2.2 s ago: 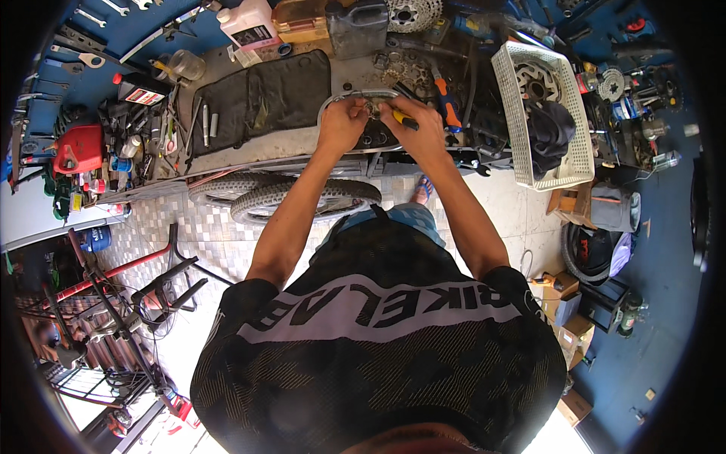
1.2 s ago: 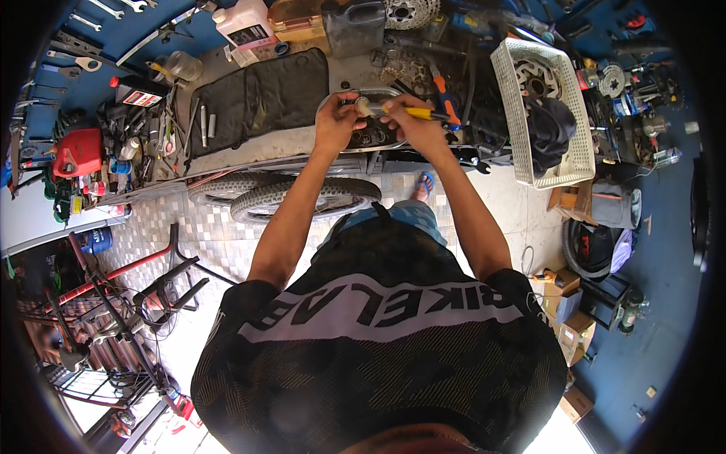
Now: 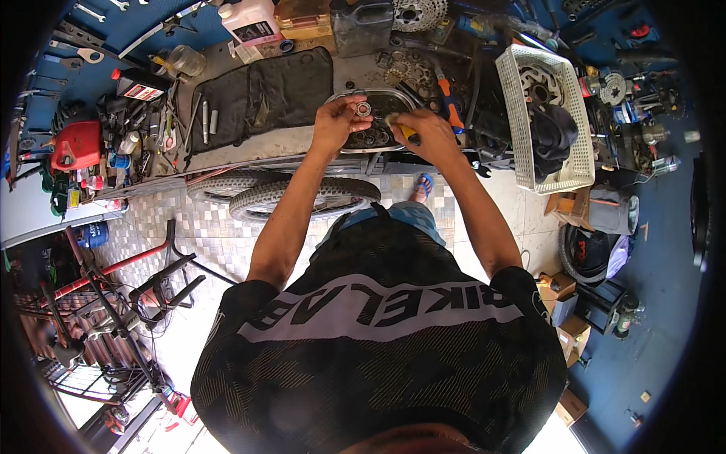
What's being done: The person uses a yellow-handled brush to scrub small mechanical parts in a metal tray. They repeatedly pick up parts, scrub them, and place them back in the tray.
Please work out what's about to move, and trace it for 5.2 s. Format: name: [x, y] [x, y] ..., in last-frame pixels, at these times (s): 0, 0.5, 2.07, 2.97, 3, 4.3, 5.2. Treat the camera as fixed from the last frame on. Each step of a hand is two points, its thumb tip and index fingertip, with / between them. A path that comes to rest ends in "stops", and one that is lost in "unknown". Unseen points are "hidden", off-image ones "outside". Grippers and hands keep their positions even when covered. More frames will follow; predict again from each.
yellow-handled brush: [405, 129] [397, 115] [412, 112] [408, 121] [407, 118] [410, 116] [417, 116]
small metal bearing ring: [363, 109] [364, 104] [369, 113] [373, 116] [372, 115] [371, 99] [378, 116]
left hand: [358, 109]/[364, 99] [361, 110]/[364, 100] [364, 106]/[367, 104] [367, 108]/[371, 103] [366, 108]/[370, 103] [366, 98]/[365, 93] [380, 117]/[381, 110]
right hand: [394, 129]/[397, 119] [383, 107]/[387, 104] [391, 104]/[399, 112] [392, 118]/[402, 115] [393, 117]/[404, 115] [391, 107]/[397, 110] [403, 115]/[406, 106]

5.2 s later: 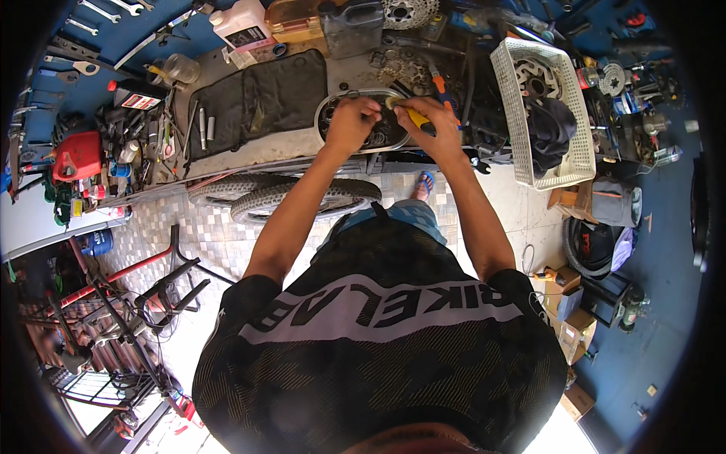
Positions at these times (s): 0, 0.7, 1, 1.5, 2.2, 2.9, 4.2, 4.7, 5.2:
yellow-handled brush: [412, 115] [426, 115] [411, 127] [414, 107] [404, 121] [407, 109] [408, 111] [432, 115] [444, 126]
small metal bearing ring: [373, 116] [371, 110] [370, 107] [368, 103] [365, 114] [364, 108] [356, 97] hidden hidden
left hand: [376, 117]/[376, 110] [388, 123]/[384, 117] [384, 118]/[377, 113] [358, 96]/[364, 97] [358, 94]/[368, 109] [355, 92]/[365, 100] [348, 85]/[357, 88] [394, 84]/[385, 89] [302, 91]/[300, 87]
right hand: [398, 114]/[400, 105] [410, 113]/[415, 103] [399, 128]/[406, 122] [390, 98]/[393, 106] [387, 117]/[389, 109] [385, 99]/[390, 106] [387, 98]/[387, 110] [417, 106]/[419, 112] [426, 113]/[429, 120]

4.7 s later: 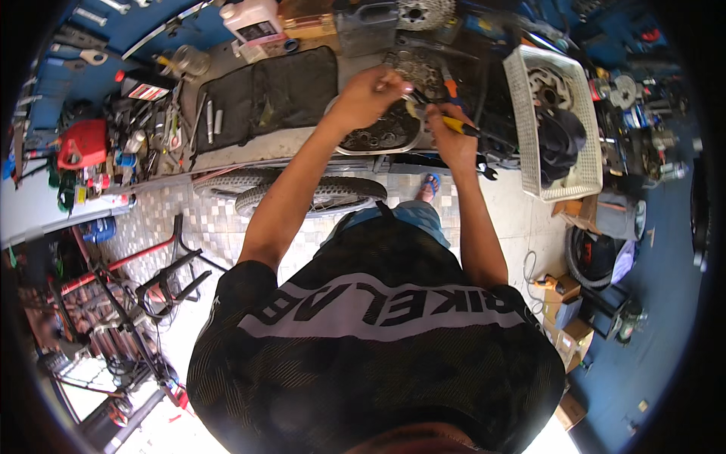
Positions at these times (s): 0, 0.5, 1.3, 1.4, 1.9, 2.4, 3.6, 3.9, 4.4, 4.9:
yellow-handled brush: [444, 119] [454, 131] [439, 119] [429, 112] [422, 125] [414, 125] [407, 114] [420, 117] [410, 115] [412, 123]
small metal bearing ring: hidden hidden hidden hidden hidden [370, 99] [377, 101] [375, 100] [372, 111] [376, 117]
left hand: [407, 87]/[397, 90] [313, 87]/[311, 83] [268, 74]/[268, 65] [319, 87]/[321, 78] [367, 107]/[362, 105] [372, 102]/[368, 98] [370, 103]/[372, 95] [368, 102]/[370, 92] [367, 109]/[368, 102] [371, 112]/[372, 108]
right hand: [429, 109]/[430, 115] [437, 117]/[440, 124] [420, 111]/[426, 111] [413, 108]/[419, 106] [409, 124]/[413, 116] [403, 127]/[412, 120] [391, 102]/[399, 106] [401, 114]/[405, 114] [394, 107]/[401, 116] [392, 119]/[399, 115]

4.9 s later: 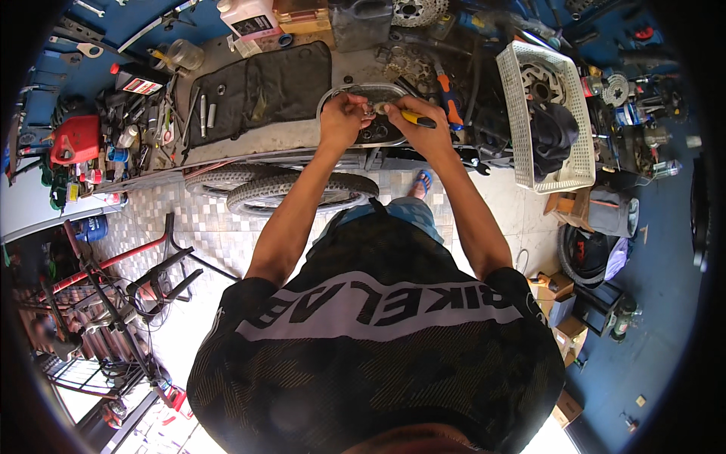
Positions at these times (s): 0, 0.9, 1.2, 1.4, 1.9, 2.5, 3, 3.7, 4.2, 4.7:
small metal bearing ring: [369, 111] [371, 112] [366, 106] [365, 103] [368, 104] [369, 99] [368, 96] [364, 100] [365, 109] [367, 114]
right hand: [385, 111]/[392, 108] [392, 121]/[397, 111] [394, 110]/[398, 107] [387, 104]/[390, 102] [385, 105]/[391, 102] [382, 104]/[390, 103] [383, 97]/[391, 99] [394, 101]/[398, 108] [386, 105]/[393, 104] [389, 109]/[394, 104]

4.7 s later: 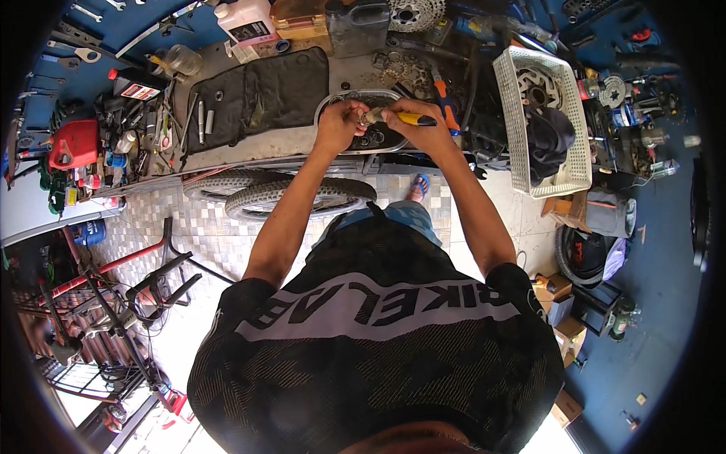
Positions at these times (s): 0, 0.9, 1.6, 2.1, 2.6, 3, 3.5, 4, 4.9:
small metal bearing ring: [364, 120] [362, 105] [367, 110] [364, 117] [364, 121] [360, 108] [362, 104] stops
left hand: [358, 110]/[366, 111] [358, 111]/[359, 100] [359, 108]/[362, 100] [361, 107]/[362, 107] [363, 109]/[366, 110] [362, 115]/[365, 101] [360, 112]/[360, 103] [361, 109]/[358, 101] [360, 107]/[362, 95]
right hand: [386, 116]/[391, 111] [390, 95]/[397, 109] [392, 112]/[397, 117] [382, 120]/[387, 114] [388, 128]/[390, 118] [387, 110]/[394, 111] [380, 104]/[387, 103] [378, 107]/[387, 106] [388, 107]/[391, 113]

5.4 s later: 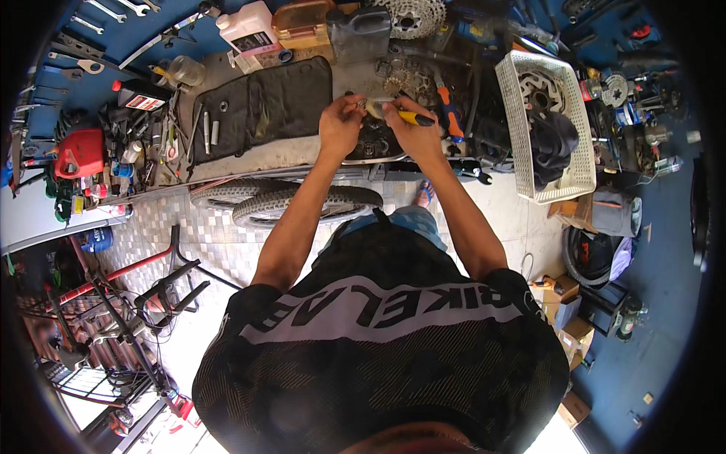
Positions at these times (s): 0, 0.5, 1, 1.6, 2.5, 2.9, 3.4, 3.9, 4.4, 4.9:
yellow-handled brush: [400, 115] [403, 123] [405, 120] [407, 121] [403, 114] [435, 114] [440, 123] [439, 126] [446, 131] [447, 130]
small metal bearing ring: [361, 103] [360, 108] [364, 121] [367, 125] [364, 111] [386, 119] hidden hidden hidden hidden
left hand: [359, 109]/[360, 98] [356, 109]/[356, 100] [358, 112]/[364, 111] [363, 114]/[368, 114] [360, 118]/[357, 109] [382, 123]/[384, 112] [399, 133]/[395, 124] [394, 121]/[384, 114] [321, 86]/[316, 83] [224, 117]/[219, 116]
right hand: [383, 104]/[388, 109] [387, 121]/[393, 118] [385, 125]/[385, 115] [392, 125]/[392, 114] [385, 109]/[391, 110] [417, 107]/[421, 110] [424, 114]/[426, 115] [423, 117]/[425, 120] [428, 122]/[432, 126] [430, 122]/[433, 122]

